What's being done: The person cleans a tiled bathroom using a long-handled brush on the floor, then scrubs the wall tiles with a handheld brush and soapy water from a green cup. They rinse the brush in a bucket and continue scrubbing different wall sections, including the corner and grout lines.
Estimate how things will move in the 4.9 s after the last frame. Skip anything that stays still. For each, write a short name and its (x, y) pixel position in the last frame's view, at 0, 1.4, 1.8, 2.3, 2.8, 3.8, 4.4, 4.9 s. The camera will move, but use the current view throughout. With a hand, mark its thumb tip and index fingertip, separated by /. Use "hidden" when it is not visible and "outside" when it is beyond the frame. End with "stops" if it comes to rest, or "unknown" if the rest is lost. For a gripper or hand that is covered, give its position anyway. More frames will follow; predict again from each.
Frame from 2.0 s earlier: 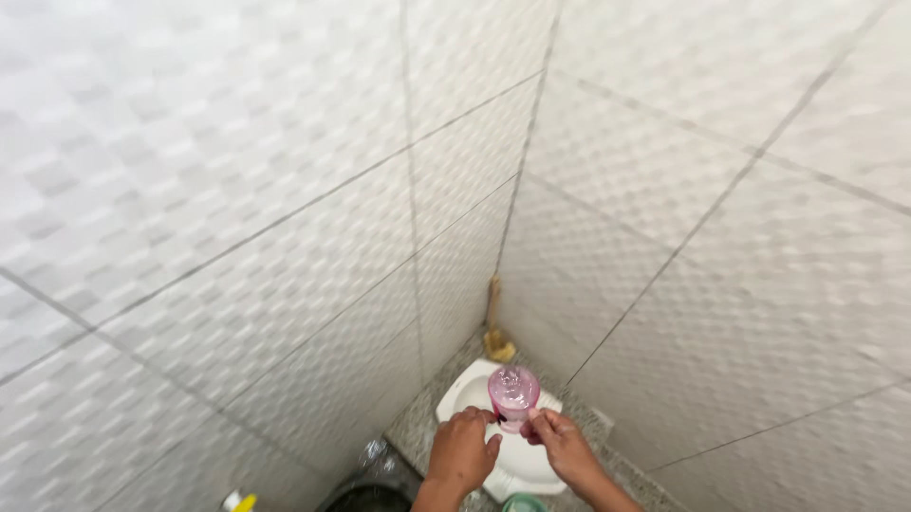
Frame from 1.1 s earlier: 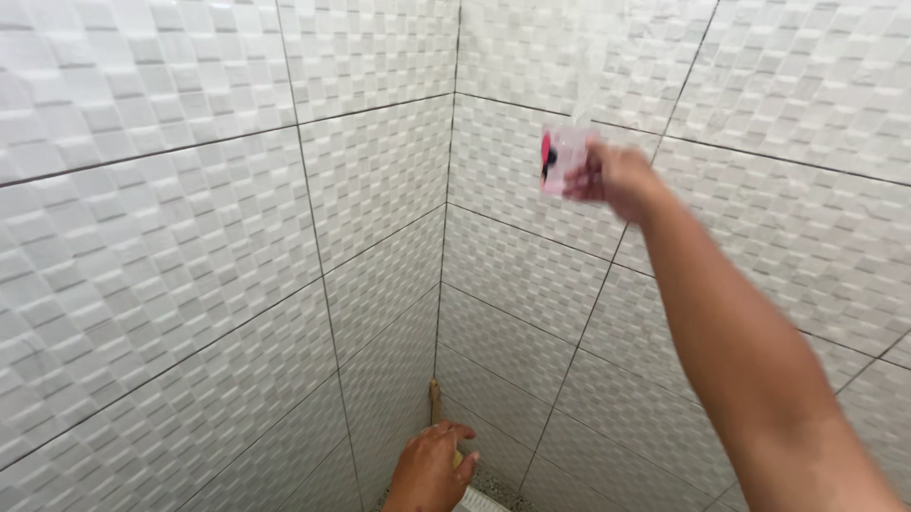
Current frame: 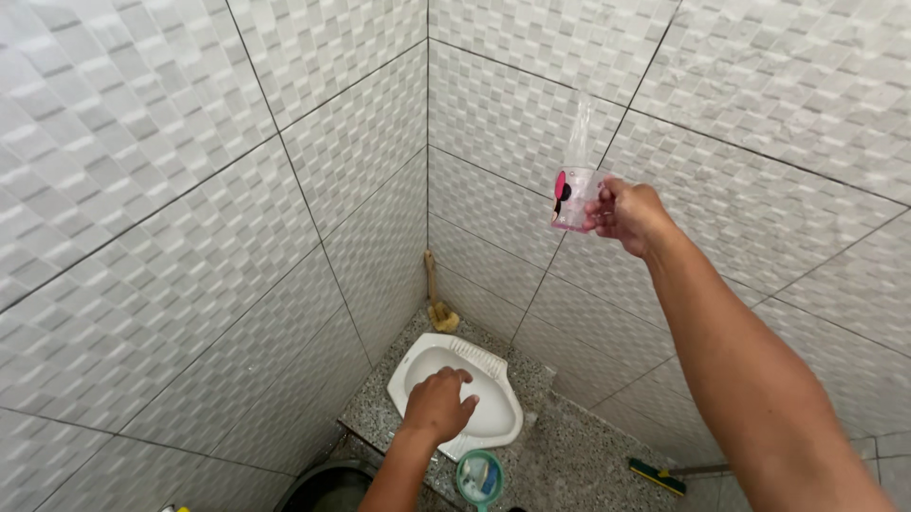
pink translucent plastic cup: (575, 199) (336, 465) (336, 465) (336, 465) (336, 465) (336, 465) (336, 465) hidden
green plastic dipper cup: (480, 478) (480, 478) (480, 478) (480, 478) (424, 455) (457, 369) (432, 247) (407, 147)
white scrub brush with blue bristles: (481, 476) (481, 476) (481, 476) (481, 476) (415, 435) (471, 335) (425, 223) (453, 112)
left hand: (475, 400)/(467, 383) outside outside/(325, 496) (407, 497)/(402, 482) (427, 479)/(415, 483) (449, 384)/(438, 405) (416, 264)/(412, 291) (372, 166)/(366, 181)
right hand: (604, 186)/(596, 203) (321, 485)/(327, 477) (416, 449)/(414, 450) (456, 474)/(453, 475) (425, 462)/(419, 448) (482, 375)/(475, 353) (451, 261)/(438, 244) (449, 163)/(461, 127)

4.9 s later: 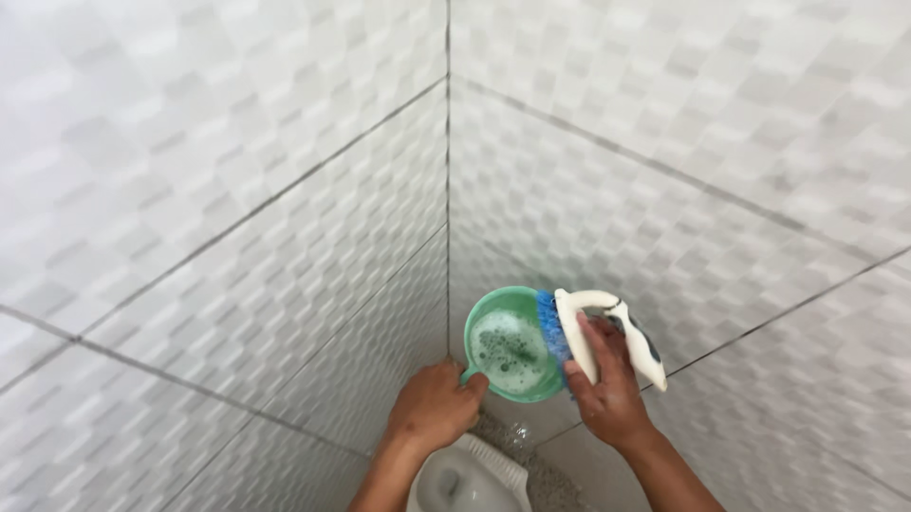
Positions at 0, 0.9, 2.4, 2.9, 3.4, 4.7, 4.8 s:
green plastic dipper cup: (514, 344) (542, 313) (546, 254) (568, 229) (553, 236) (592, 278) (603, 280)
white scrub brush with blue bristles: (595, 334) (599, 205) outside outside (623, 0) outside outside
left hand: (480, 383)/(466, 391) (510, 376)/(466, 372) (486, 296)/(463, 281) (507, 265)/(481, 251) (493, 269)/(478, 253) (525, 313)/(496, 289) (536, 316)/(506, 297)
right hand: (569, 366)/(581, 322) (597, 215)/(572, 180) outside outside (618, 19)/outside outside outside

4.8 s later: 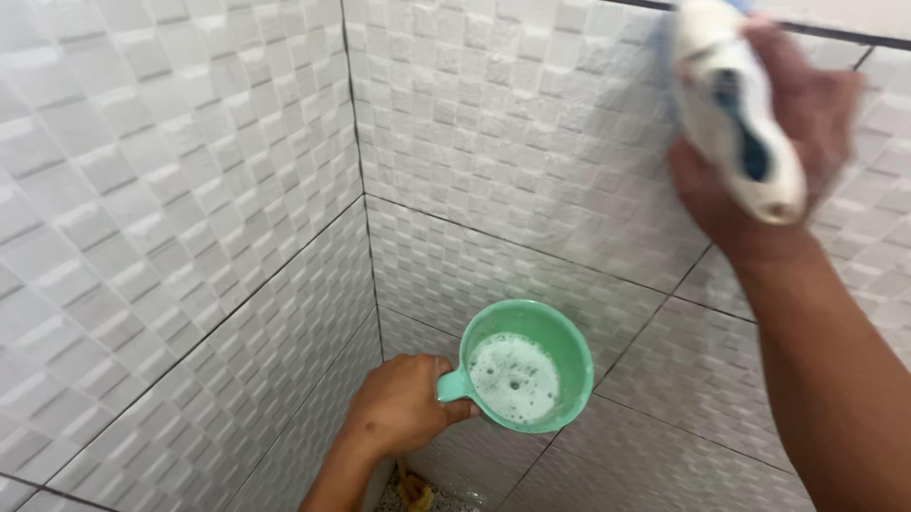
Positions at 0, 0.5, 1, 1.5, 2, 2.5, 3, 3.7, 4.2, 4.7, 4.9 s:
green plastic dipper cup: (524, 366) (508, 383) (513, 377) (512, 374) (487, 348) (453, 349) (446, 352) (442, 351) (444, 352) (437, 346) (438, 347)
white scrub brush with blue bristles: (730, 102) (621, 250) (653, 195) (520, 254) (478, 116) (487, 32) (421, 127) (426, 8) outside (594, 45) (461, 68)
left hand: (476, 417)/(445, 404) (464, 432)/(432, 425) (474, 429)/(440, 418) (478, 433)/(445, 424) (462, 411)/(428, 412) (434, 411)/(405, 417) (429, 411)/(405, 415) (427, 413)/(403, 418) (432, 414)/(406, 420) (418, 405)/(391, 407) (418, 408)/(392, 411)
right hand: (699, 117)/(728, 58) (597, 252)/(613, 202) (652, 174)/(645, 150) (517, 255)/(493, 238) (468, 132)/(478, 63) (473, 79)/(468, 20) (423, 145)/(419, 93) (418, 52)/outside (411, 20)/outside (574, 60)/(537, 5) (457, 72)/(459, 14)

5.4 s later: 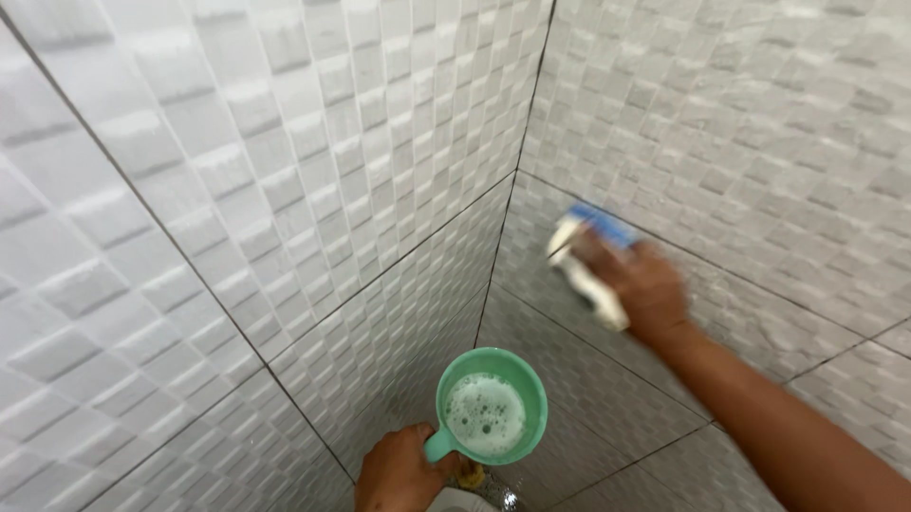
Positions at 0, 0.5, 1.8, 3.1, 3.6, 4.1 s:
green plastic dipper cup: (490, 407) (500, 398) (505, 403) (559, 413) (575, 439) (578, 442)
white scrub brush with blue bristles: (589, 263) (511, 307) (548, 302) (631, 310) (746, 317) (679, 392)
left hand: (459, 460)/(441, 452) (472, 454)/(454, 445) (476, 462)/(456, 451) (515, 451)/(504, 432) (527, 474)/(516, 455) (531, 470)/(521, 443)
right hand: (582, 286)/(578, 240) (531, 313)/(501, 297) (570, 305)/(538, 292) (644, 311)/(621, 288) (725, 319)/(731, 303) (673, 395)/(668, 373)

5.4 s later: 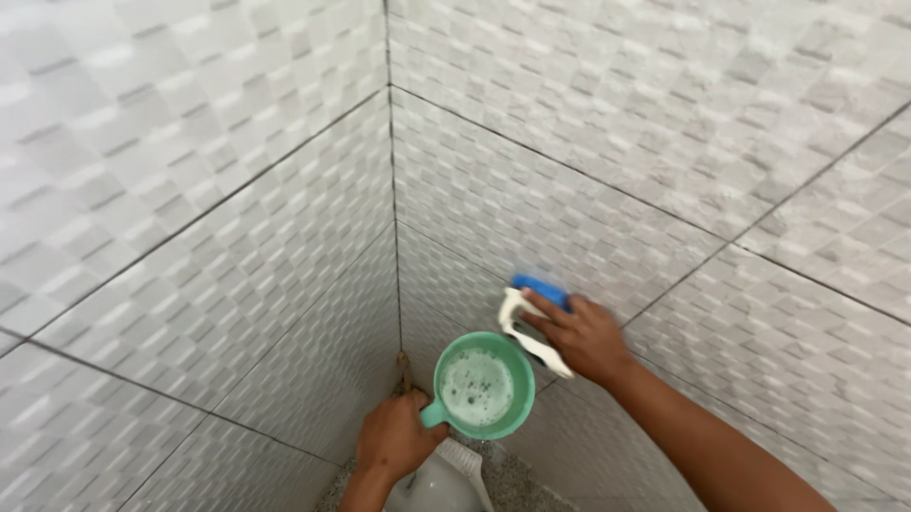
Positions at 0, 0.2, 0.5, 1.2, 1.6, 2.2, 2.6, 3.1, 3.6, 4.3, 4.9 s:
green plastic dipper cup: (483, 385) (479, 389) (480, 365) (412, 373) (387, 368) (406, 291) (427, 259) (448, 262) (419, 259) (505, 272) (442, 285)
white scrub brush with blue bristles: (534, 323) (611, 257) (502, 173) (455, 77) (426, 222) (399, 83) outside (784, 13) outside (881, 67) (455, 5)
left hand: (447, 431)/(433, 411) (439, 438)/(429, 418) (430, 411)/(418, 396) (356, 430)/(348, 415) (343, 427)/(337, 410) (370, 350)/(356, 348) (392, 318)/(370, 316) (401, 310)/(385, 301) (379, 314)/(359, 296) (447, 312)/(430, 300) (400, 335)/(382, 324)
right hand: (543, 326)/(518, 312) (600, 263)/(600, 229) (494, 191)/(490, 160) (452, 108)/(441, 62) (440, 233)/(401, 212) (427, 87)/(363, 48) outside (726, 21)/outside outside (782, 75)/outside (484, 18)/outside

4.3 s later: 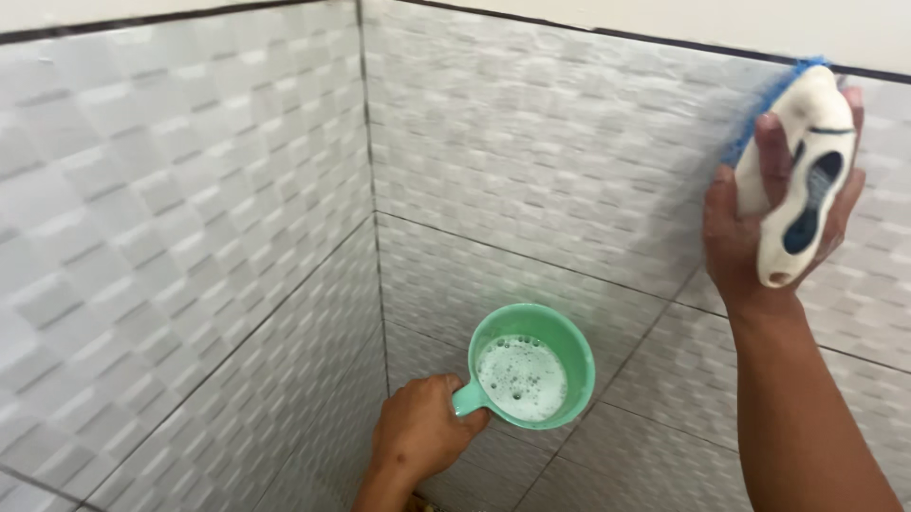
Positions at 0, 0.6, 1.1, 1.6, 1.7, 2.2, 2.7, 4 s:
green plastic dipper cup: (530, 366) (469, 388) (466, 440) (466, 415) (472, 421) (512, 432) (529, 465) (549, 439)
white scrub brush with blue bristles: (797, 168) (440, 147) (436, 339) (465, 233) (460, 292) (555, 237) (551, 361) (568, 367)
left hand: (486, 418)/(463, 408) (441, 450)/(417, 441) (451, 508)/(431, 491) (450, 483)/(432, 480) (454, 488)/(434, 481) (485, 488)/(472, 474) outside/(481, 508) (517, 492)/(503, 482)
right hand: (723, 175)/(748, 123) (465, 152)/(425, 131) (455, 336)/(422, 333) (478, 232)/(451, 224) (483, 290)/(442, 283) (553, 242)/(545, 225) (560, 369)/(536, 355) (568, 372)/(551, 356)

